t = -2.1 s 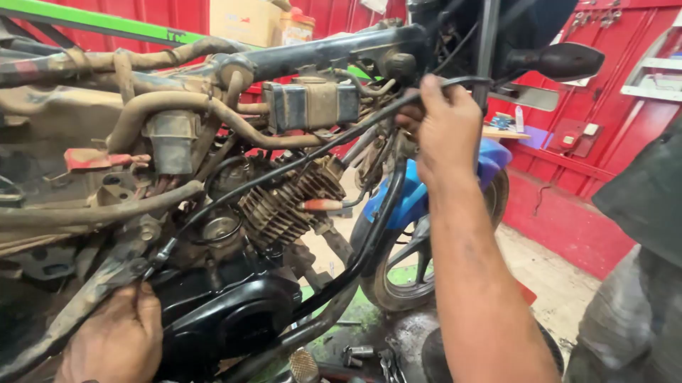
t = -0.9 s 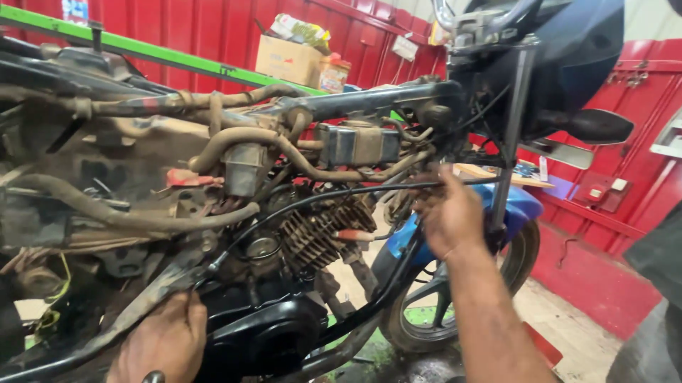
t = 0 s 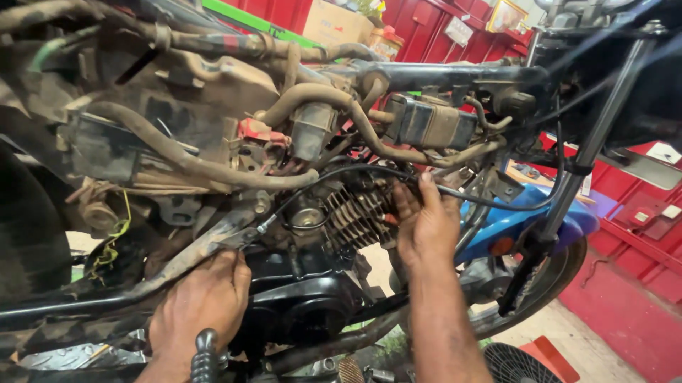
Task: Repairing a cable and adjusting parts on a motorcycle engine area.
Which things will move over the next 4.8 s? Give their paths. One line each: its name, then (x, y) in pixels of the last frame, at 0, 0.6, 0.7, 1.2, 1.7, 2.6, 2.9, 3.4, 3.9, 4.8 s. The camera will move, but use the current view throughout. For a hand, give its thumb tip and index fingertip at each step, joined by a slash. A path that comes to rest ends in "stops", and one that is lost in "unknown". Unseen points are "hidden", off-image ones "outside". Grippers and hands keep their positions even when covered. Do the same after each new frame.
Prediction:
black control cable: (384, 170) (380, 170) (378, 171) (376, 170) (377, 164) (376, 159) (387, 200) (386, 131) (401, 199) (399, 82)
left hand: (243, 259)/(236, 258) (245, 257)/(236, 261) (243, 257)/(235, 260) (246, 258)/(239, 257) (246, 257)/(238, 258) (245, 257)/(237, 258) (245, 256)/(237, 262) (241, 256)/(232, 260) (240, 262)/(231, 260) (223, 262)/(218, 247)
right hand: (425, 178)/(427, 174) (412, 175)/(413, 172) (412, 173)/(412, 168) (415, 158)/(415, 159) (418, 163)/(413, 168) (416, 174)/(438, 176) (446, 224)/(458, 213) (437, 131)/(461, 116) (523, 188)/(562, 190) (493, 120)/(505, 102)

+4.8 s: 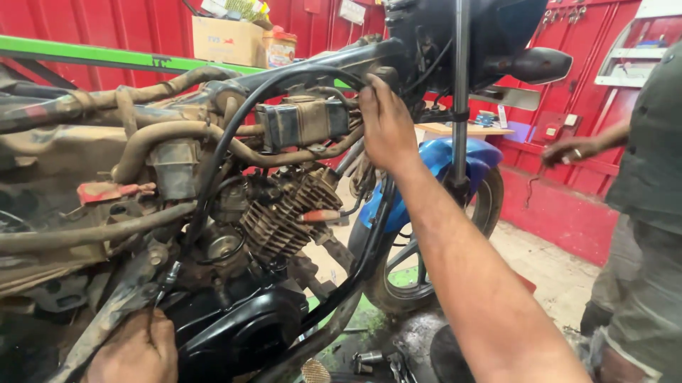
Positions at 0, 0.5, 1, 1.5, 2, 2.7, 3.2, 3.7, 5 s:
black control cable: (266, 85) (282, 94) (291, 135) (264, 125) (256, 122) (255, 102) (265, 95) (268, 106) (247, 91)
left hand: (159, 314)/(150, 301) (153, 314)/(146, 300) (158, 318)/(147, 315) (160, 311)/(157, 312) (158, 310)/(153, 318) (157, 311)/(152, 314) (156, 314)/(152, 310) (157, 317)/(152, 316) (144, 315)/(136, 308)
right hand: (361, 95)/(370, 75) (368, 67)/(378, 65) (379, 140)/(387, 123) (349, 140)/(355, 133) (332, 144)/(344, 116) (310, 75)/(322, 76) (350, 101)/(343, 90) (371, 124)/(354, 104) (284, 123)/(302, 69)

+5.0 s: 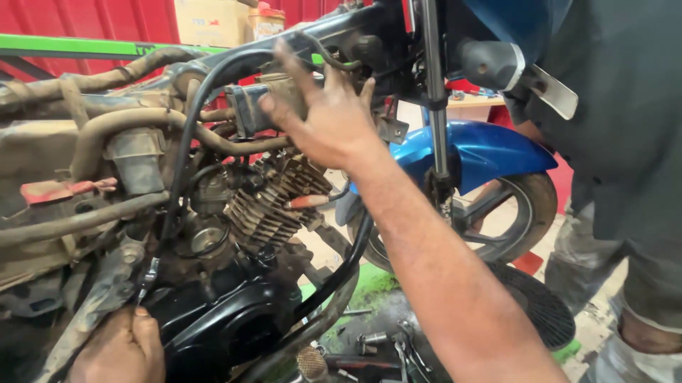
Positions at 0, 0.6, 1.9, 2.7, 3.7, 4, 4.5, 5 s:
black control cable: (218, 72) (218, 92) (250, 130) (206, 98) (269, 116) (284, 112) (269, 126) (269, 129)
left hand: (138, 314)/(129, 307) (144, 317)/(141, 318) (144, 310)/(139, 318) (144, 321)/(142, 324) (157, 315)/(146, 313) (157, 317)/(149, 312) (154, 318)/(147, 317) (151, 323)/(148, 321)
right hand: (263, 105)/(280, 44) (218, 85)/(268, 39) (320, 131)/(328, 82) (230, 96)/(255, 46) (155, 272)/(181, 266) (156, 277)/(185, 267) (170, 279)/(175, 259) (160, 255)/(165, 257)

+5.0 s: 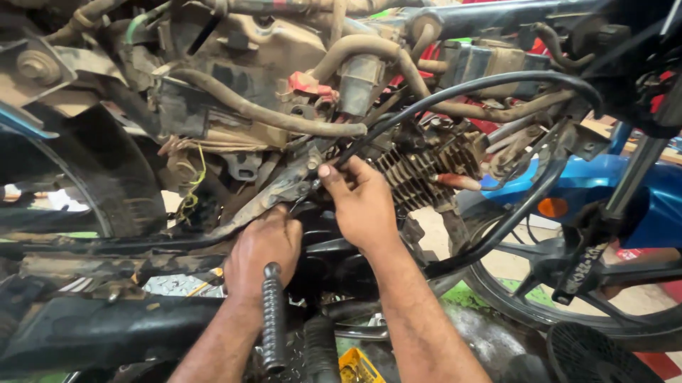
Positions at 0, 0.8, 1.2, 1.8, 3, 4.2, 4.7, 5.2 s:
black control cable: (464, 88) (426, 119) (436, 119) (446, 111) (439, 116) (433, 123) (438, 122) (451, 120)
left hand: (292, 220)/(285, 220) (252, 288)/(257, 272) (259, 271)/(267, 285) (266, 274)/(264, 282) (250, 273)/(250, 260) (272, 234)/(261, 247) (272, 227)/(262, 243) (270, 228)/(261, 245)
right hand: (322, 169)/(320, 173) (286, 219)/(287, 205) (287, 220)/(292, 209) (290, 212)/(295, 204) (291, 214)/(296, 209) (287, 209)/(301, 208) (287, 214)/(295, 209) (283, 216)/(288, 207)

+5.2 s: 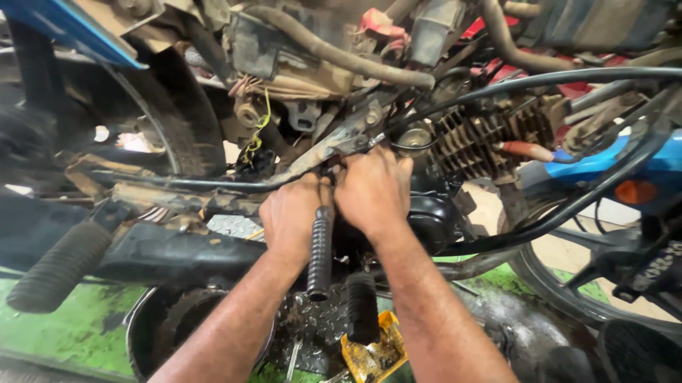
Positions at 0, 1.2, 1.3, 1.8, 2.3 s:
black control cable: (543, 79) (533, 87) (527, 87) (534, 91) (531, 82)

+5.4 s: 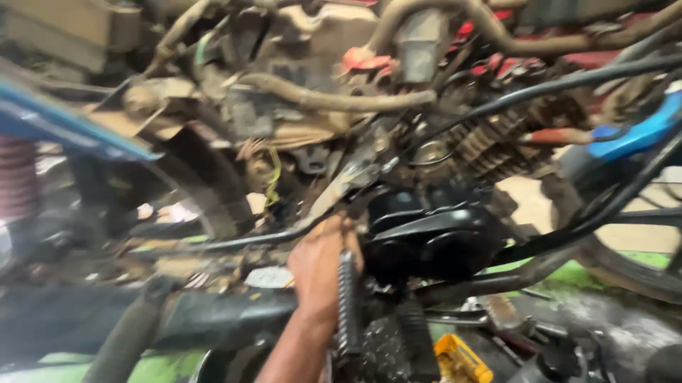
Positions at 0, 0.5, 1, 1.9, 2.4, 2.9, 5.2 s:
black control cable: (554, 85) (555, 83) (544, 74) (587, 45) (568, 68) (510, 98) outside
left hand: (347, 220)/(343, 220) (344, 214)/(341, 208) (345, 210)/(342, 204) (340, 209)/(341, 213) unknown

